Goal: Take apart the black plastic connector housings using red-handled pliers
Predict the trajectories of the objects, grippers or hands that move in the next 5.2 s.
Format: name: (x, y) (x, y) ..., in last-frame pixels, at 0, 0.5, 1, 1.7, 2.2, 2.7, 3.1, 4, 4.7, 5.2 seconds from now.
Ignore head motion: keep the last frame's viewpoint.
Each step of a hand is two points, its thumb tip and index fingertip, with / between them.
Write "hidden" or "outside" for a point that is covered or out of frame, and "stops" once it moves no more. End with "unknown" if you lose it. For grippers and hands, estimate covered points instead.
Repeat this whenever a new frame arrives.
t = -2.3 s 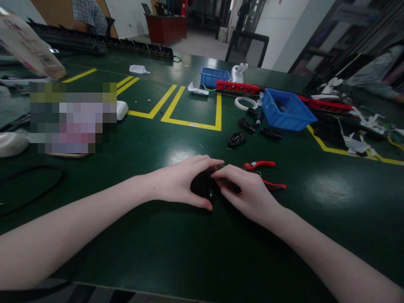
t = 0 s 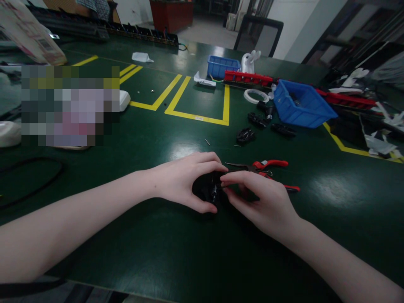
black plastic connector housing: (211, 189) (211, 189) (210, 188) (212, 186) (210, 183) (208, 181) (190, 152) (190, 183) (191, 187) (191, 189)
left hand: (214, 212)/(229, 175) (214, 211)/(229, 175) (214, 209)/(226, 177) (215, 206)/(229, 172) (195, 175)/(219, 159) (211, 190)/(215, 168) (195, 169)/(200, 144) (181, 208)/(217, 166) (179, 214)/(219, 184) (186, 218)/(223, 178)
right hand: (228, 190)/(219, 185) (225, 194)/(217, 196) (223, 192)/(215, 192) (227, 189)/(214, 179) (226, 185)/(216, 173) (226, 185)/(219, 179) (224, 183)/(215, 175) (231, 176)/(217, 172) (203, 186)/(200, 191) (204, 192)/(202, 196)

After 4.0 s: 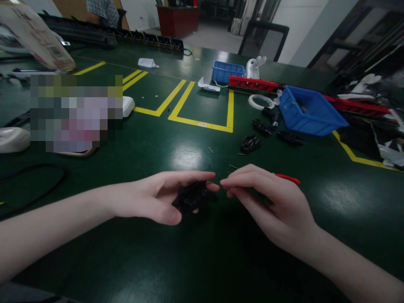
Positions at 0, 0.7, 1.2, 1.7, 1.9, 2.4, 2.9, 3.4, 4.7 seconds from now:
black plastic connector housing: (191, 197) (192, 202) (193, 204) (199, 195) (207, 187) (206, 187) (207, 178) (209, 183) (207, 183)
red-handled pliers: (283, 178) (283, 178) (283, 178) (283, 178) (265, 182) (264, 186) (268, 182) (261, 189) (260, 195)
left hand: (182, 225)/(221, 178) (179, 233)/(223, 200) (186, 237)/(227, 193) (195, 226)/(217, 165) (205, 216)/(217, 162) (208, 215)/(217, 168) (210, 196)/(221, 164) (212, 197)/(221, 164) (216, 208)/(217, 168)
right hand: (235, 190)/(220, 187) (205, 201)/(202, 206) (206, 208)/(204, 213) (251, 195)/(253, 166) (267, 197)/(274, 165) (268, 197)/(274, 174) (265, 190)/(272, 167) (257, 197)/(263, 174) (253, 202)/(257, 183)

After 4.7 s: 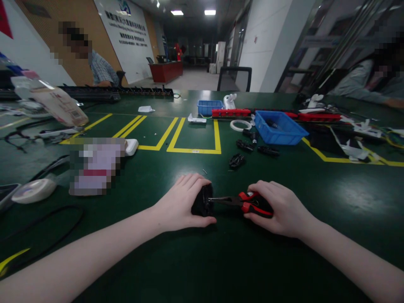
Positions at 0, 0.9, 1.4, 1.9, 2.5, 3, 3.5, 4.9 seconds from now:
red-handled pliers: (244, 202) (250, 207) (249, 207) (251, 209) (248, 208) (247, 211) (247, 211) (262, 208)
left hand: (215, 222)/(212, 187) (212, 215)/(214, 189) (213, 215)/(212, 185) (210, 220)/(218, 192) (207, 213)/(218, 190) (212, 213)/(215, 197) (213, 211)/(211, 200) (214, 209)/(214, 200)
right hand: (247, 211)/(247, 194) (246, 215)/(245, 195) (244, 214)/(245, 194) (247, 217)/(246, 196) (246, 216)/(246, 196) (245, 218)/(245, 198) (245, 219)/(245, 199) (253, 209)/(252, 181)

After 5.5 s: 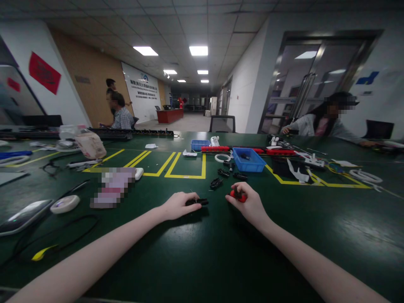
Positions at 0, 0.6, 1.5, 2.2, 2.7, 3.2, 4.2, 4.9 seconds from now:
red-handled pliers: (237, 194) (232, 200) (235, 198) (220, 206) stops
left hand: (202, 205)/(199, 205) (201, 215)/(201, 206) (200, 211)/(200, 206) (201, 213)/(194, 208) stops
right hand: (227, 196)/(239, 198) (226, 203)/(229, 197) (237, 204)/(239, 191) (223, 214)/(223, 198) (224, 213)/(225, 198) (224, 214)/(225, 200) stops

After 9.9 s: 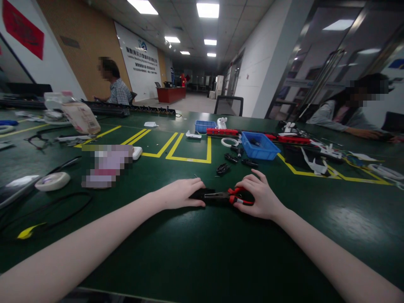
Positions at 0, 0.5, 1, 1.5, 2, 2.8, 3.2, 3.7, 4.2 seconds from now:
left hand: (204, 205)/(205, 193) (205, 208)/(197, 196) stops

